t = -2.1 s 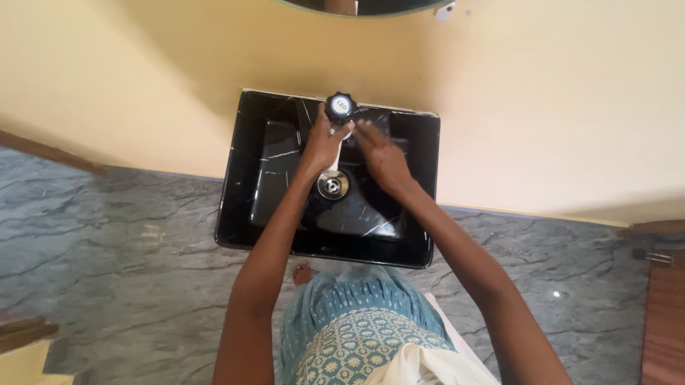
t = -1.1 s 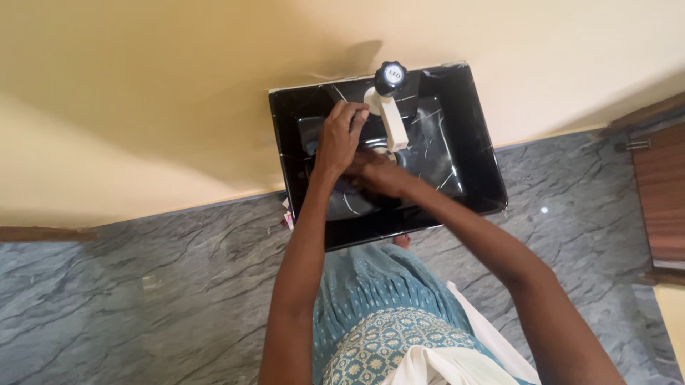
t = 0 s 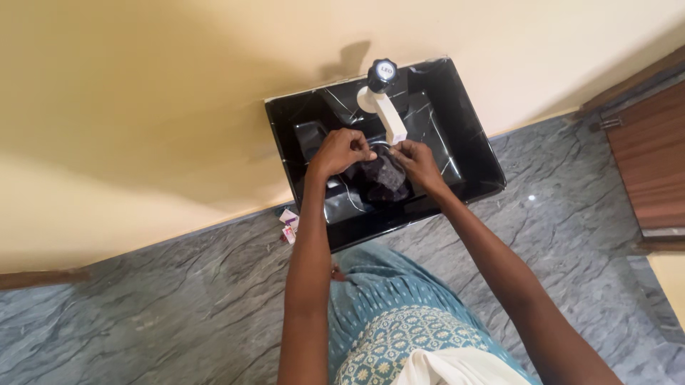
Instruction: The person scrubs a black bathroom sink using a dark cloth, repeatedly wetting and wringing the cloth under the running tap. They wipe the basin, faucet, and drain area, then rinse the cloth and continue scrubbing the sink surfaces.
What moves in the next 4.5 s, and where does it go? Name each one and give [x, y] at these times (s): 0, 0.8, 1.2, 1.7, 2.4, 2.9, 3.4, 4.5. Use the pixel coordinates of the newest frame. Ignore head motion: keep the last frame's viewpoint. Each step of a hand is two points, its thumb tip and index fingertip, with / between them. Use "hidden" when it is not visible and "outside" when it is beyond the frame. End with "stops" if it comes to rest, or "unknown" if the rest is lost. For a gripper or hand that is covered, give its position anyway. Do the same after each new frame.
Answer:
dark grey cloth: [382, 175] [369, 163] [375, 175] [380, 178] [343, 157] [325, 128] [333, 103] [330, 108]
left hand: [374, 157]/[363, 153] [359, 110]/[356, 121] [372, 152]/[350, 145] [372, 147]/[376, 151] [323, 101]/[328, 115] [307, 104]/[286, 81] [375, 135]/[350, 97] [368, 146]/[342, 110]
right hand: [392, 150]/[392, 157] [393, 165]/[391, 155] [399, 161]/[393, 161] [423, 146]/[412, 149] [409, 147]/[402, 124] [425, 69]/[430, 50] [403, 77]/[395, 66] [400, 79]/[404, 60]

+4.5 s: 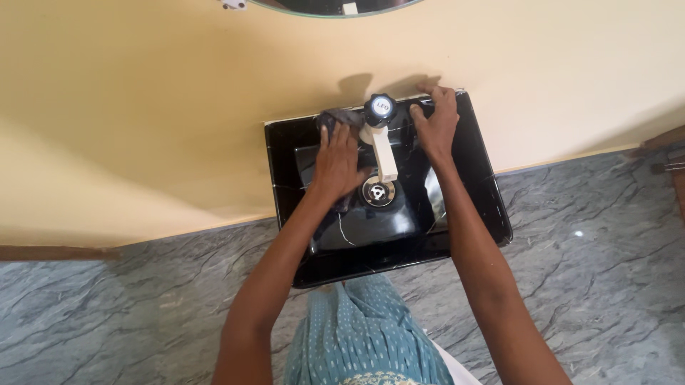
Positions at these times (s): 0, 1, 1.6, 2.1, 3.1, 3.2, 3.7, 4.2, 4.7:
dark grey cloth: [338, 130] [421, 109] [401, 147] [378, 187] [389, 183] [387, 183] [440, 177] [448, 139] [424, 197]
left hand: [371, 172]/[350, 133] [433, 147]/[423, 109] [386, 164]/[404, 147] [389, 166]/[393, 147] [368, 151]/[394, 134] [368, 152]/[394, 135] [368, 151]/[398, 139] [374, 152]/[399, 137] [375, 154]/[398, 138]
right hand: [413, 110]/[419, 91] [447, 93]/[446, 82] [445, 92]/[441, 81] [408, 134]/[402, 123] [405, 173]/[393, 169] [400, 171]/[390, 163] [461, 175]/[457, 159] [431, 159]/[443, 147] [426, 211]/[425, 209]

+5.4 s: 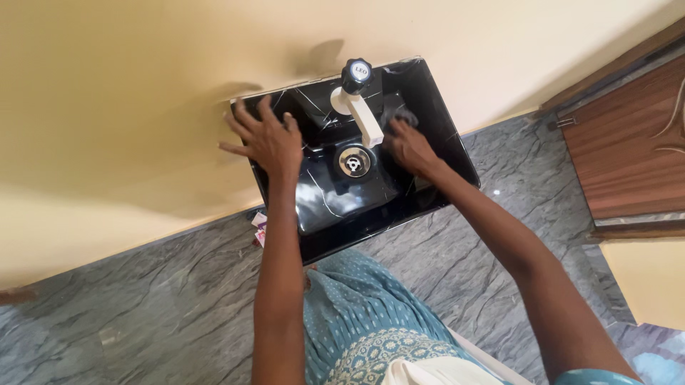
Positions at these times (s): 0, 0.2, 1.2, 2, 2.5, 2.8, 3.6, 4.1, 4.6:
dark grey cloth: [400, 123] [391, 144] [400, 166] [274, 138] [263, 140] [304, 230] [283, 141] [302, 236] [419, 195]
left hand: [286, 117]/[267, 102] [284, 113]/[268, 103] [267, 140]/[269, 123] [252, 146]/[236, 128] [240, 147]/[222, 130] [258, 153]/[243, 127] [269, 156]/[259, 137] [275, 166]/[256, 136] [265, 171]/[263, 141]
right hand: [388, 142]/[384, 136] [383, 154]/[381, 149] [393, 171]/[397, 167] [271, 140]/[268, 129] [260, 142]/[262, 141] [302, 238]/[296, 225] [286, 172]/[273, 143] [303, 252]/[293, 226] [423, 218]/[420, 199]

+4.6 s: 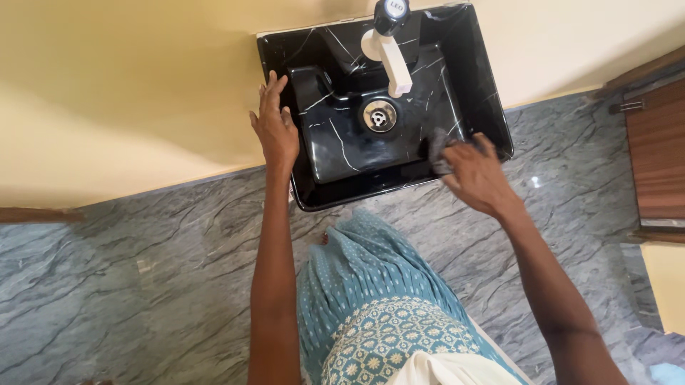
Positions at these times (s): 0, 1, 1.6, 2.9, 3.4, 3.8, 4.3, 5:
dark grey cloth: [442, 152] [456, 136] [348, 157] [320, 117] [313, 92] [407, 141] [345, 164] [423, 72]
left hand: [284, 111]/[283, 78] [286, 121]/[295, 92] [301, 157]/[315, 117] [311, 144]/[307, 117] [317, 146]/[315, 122] [316, 149]/[313, 126] [353, 107]/[327, 81] [360, 68]/[342, 38]
right hand: [443, 177]/[443, 158] [459, 162]/[470, 142] [317, 219]/[324, 194] [309, 141]/[298, 115] [314, 122]/[313, 110] [429, 148]/[430, 145] [333, 153]/[326, 153] [428, 86]/[427, 78]

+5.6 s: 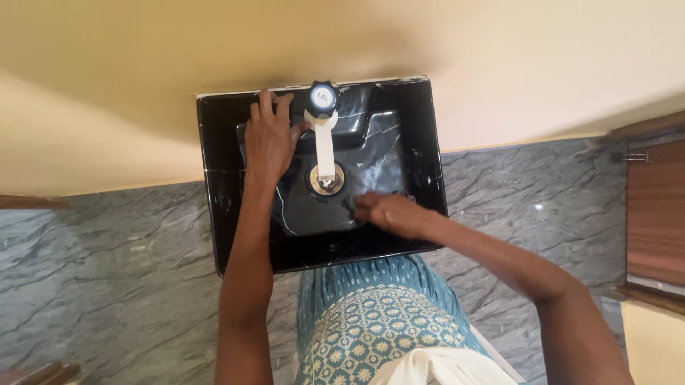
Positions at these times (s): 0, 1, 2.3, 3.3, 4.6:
dark grey cloth: [369, 207] [374, 150] [403, 90] [411, 106] [375, 161]
left hand: [307, 126]/[289, 98] [292, 106]/[256, 91] [294, 106]/[259, 89] [294, 107]/[275, 91] [354, 145]/[345, 139]
right hand: [372, 216]/[357, 210] [377, 161]/[363, 134] [398, 101]/[395, 74] [427, 108]/[417, 97] [383, 114]/[387, 112]

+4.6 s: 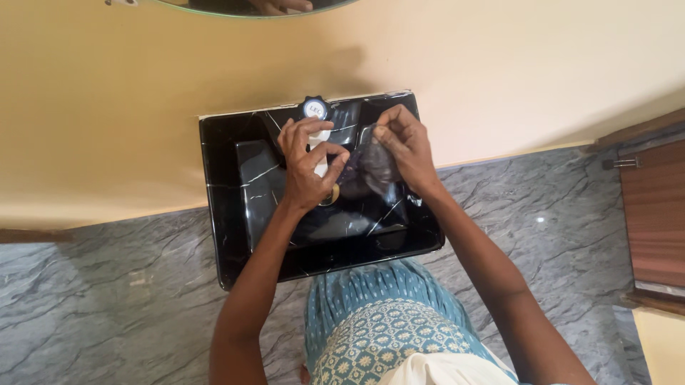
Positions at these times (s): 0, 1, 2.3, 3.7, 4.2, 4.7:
dark grey cloth: [370, 171] [357, 116] [316, 108] [347, 130] [350, 130] [317, 113]
left hand: [350, 157]/[342, 153] [312, 129]/[292, 104] [273, 133]/[257, 107] [297, 126]/[299, 112] [300, 127]/[297, 116] [278, 126]/[271, 113]
right hand: [375, 128]/[378, 126] [352, 131]/[349, 131] [316, 88]/[309, 92] [360, 150]/[350, 131] [359, 141]/[349, 125] [333, 131]/[321, 120]

